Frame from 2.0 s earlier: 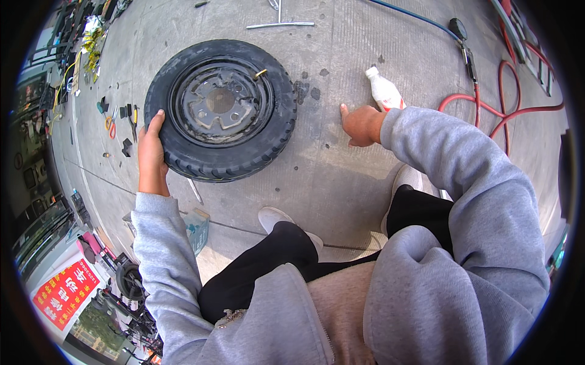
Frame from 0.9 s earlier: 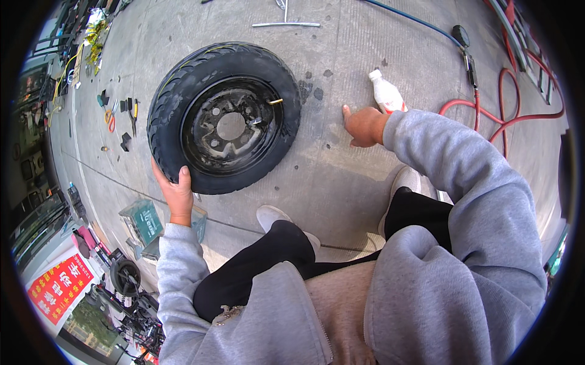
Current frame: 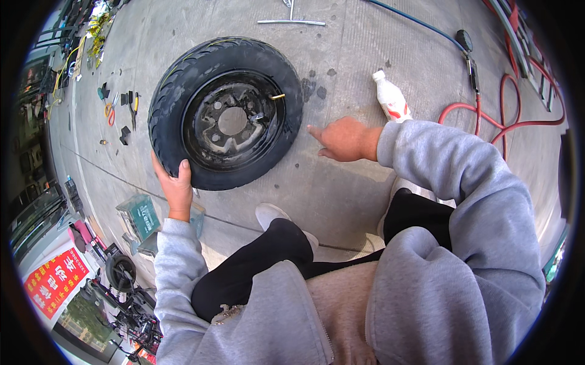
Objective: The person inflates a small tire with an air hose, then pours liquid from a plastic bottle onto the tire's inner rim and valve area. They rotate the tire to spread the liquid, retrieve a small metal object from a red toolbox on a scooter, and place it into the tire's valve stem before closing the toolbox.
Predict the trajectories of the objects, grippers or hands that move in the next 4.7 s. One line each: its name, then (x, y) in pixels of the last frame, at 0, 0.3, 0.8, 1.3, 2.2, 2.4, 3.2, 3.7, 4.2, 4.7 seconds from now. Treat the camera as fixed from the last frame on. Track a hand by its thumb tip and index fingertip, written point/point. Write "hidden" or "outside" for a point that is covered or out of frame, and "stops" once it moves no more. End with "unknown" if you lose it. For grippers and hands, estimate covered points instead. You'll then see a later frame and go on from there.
left hand: (185, 159)/(157, 147) (185, 158)/(157, 146) (184, 156)/(158, 144) (174, 127)/(162, 121) (174, 131)/(176, 132) stops
right hand: (328, 155)/(311, 121) (288, 165)/(275, 125) (276, 187)/(247, 160) (329, 174)/(308, 148) (365, 137)/(349, 107) stops

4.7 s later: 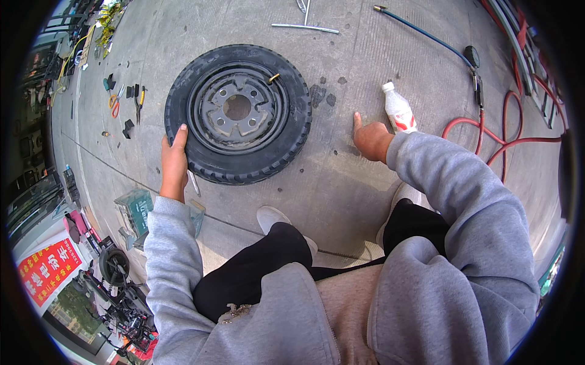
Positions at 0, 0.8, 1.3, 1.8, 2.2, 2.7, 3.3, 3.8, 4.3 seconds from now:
small black tire on steel rim: (238, 114) (238, 114) (237, 111) (237, 97) (238, 97) (238, 96) (245, 112) (242, 109) (241, 108)
right hand: (370, 146)/(357, 115) (370, 146)/(356, 115) (346, 123)/(342, 111) (303, 80)/(295, 78) (299, 81)/(300, 75) (301, 81)/(293, 77) (370, 132)/(359, 106) (367, 127)/(355, 106) (367, 127)/(355, 106)

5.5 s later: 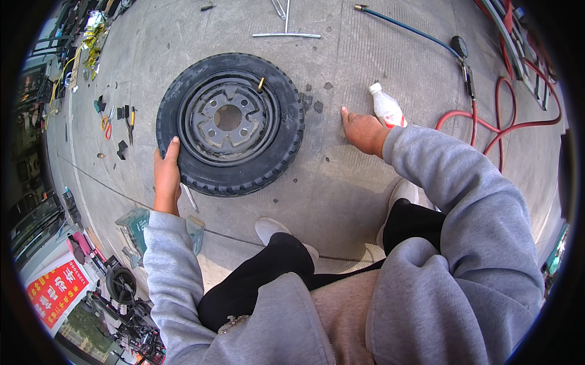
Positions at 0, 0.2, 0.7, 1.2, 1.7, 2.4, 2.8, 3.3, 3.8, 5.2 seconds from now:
small black tire on steel rim: (229, 123) (229, 123) (230, 123) (230, 123) (229, 117) (280, 132) (296, 147) (281, 111) (288, 101) (169, 112)
plastic bottle with red and white label: (388, 109) (388, 109) (388, 109) (388, 109) (388, 109) hidden hidden (391, 125) (393, 59) hidden
right hand: (357, 130)/(344, 109) (357, 130)/(344, 109) (357, 130)/(344, 109) (356, 130)/(344, 110) (352, 132)/(342, 108) (329, 151)/(288, 54) (346, 141)/(314, 68) (389, 125)/(412, 107) (384, 63)/(397, 48) unknown

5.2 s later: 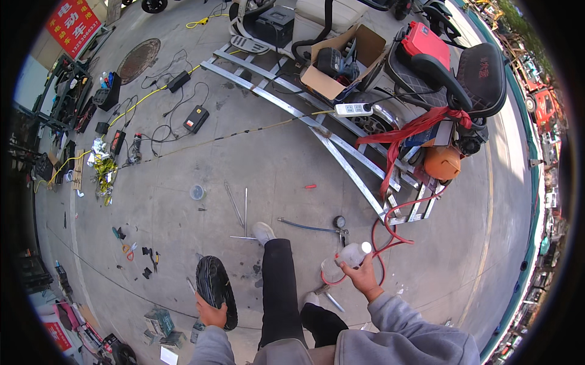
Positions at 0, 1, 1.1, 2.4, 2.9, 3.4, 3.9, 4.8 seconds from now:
small black tire on steel rim: (216, 290) (234, 205) (234, 207) (241, 195) stops
plastic bottle with red and white label: (351, 256) (262, 145) stops
white power strip with yellow cable: (353, 109) (351, 109) (354, 112) (353, 128) hidden hidden hidden hidden
black power plug with cord: (368, 108) (363, 105) (367, 108) (380, 131) (413, 97) (463, 92) hidden hidden
toolbox with red lid: (425, 46) (425, 46) (425, 46) (425, 46) (425, 46) (425, 46) (425, 46) (412, 59)
left hand: (224, 304)/(195, 290) (211, 209)/(211, 210) (210, 212)/(212, 214) (337, 123)/(344, 126) (198, 114)/(193, 122) (417, 113)/(418, 114) (402, 95)/(407, 86) (386, 43)/(382, 53)
right hand: (341, 264)/(355, 246) (368, 118)/(369, 105) (376, 115)/(377, 105) (384, 149)/(384, 137) (384, 136)/(380, 123) (415, 129)/(422, 107) (478, 155)/(482, 154) (449, 102)/(447, 104)

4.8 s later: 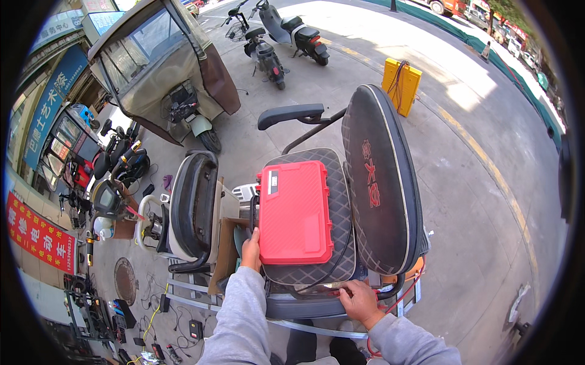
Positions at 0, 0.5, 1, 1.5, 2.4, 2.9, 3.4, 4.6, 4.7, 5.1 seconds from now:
toolbox with red lid: (294, 213) (293, 206) (326, 206) (327, 212) (318, 212) stops
left hand: (255, 228)/(264, 234) (296, 246)/(288, 217) (303, 241)/(304, 232) (300, 207)/(292, 194) outside outside outside outside outside outside
right hand: (341, 291)/(342, 289) (331, 282)/(361, 256) (360, 252)/(377, 247) (361, 252)/(385, 246) (267, 314)/(266, 310) outside outside outside outside outside

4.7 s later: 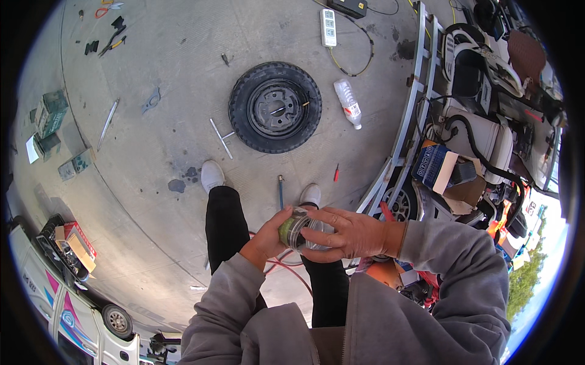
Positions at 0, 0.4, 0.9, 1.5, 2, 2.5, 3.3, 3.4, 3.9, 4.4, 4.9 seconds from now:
clear plastic jar of valve stems: (300, 231) (423, 361) hidden hidden hidden hidden hidden hidden hidden (462, 312) (467, 265)
clear round jar lid: (313, 235) (479, 338) hidden hidden hidden hidden hidden hidden hidden (459, 315) (467, 267)
left hand: (289, 204)/(310, 207) (430, 306)/(442, 294) unknown
right hand: (328, 239)/(305, 247) (425, 341)/(494, 296) unknown

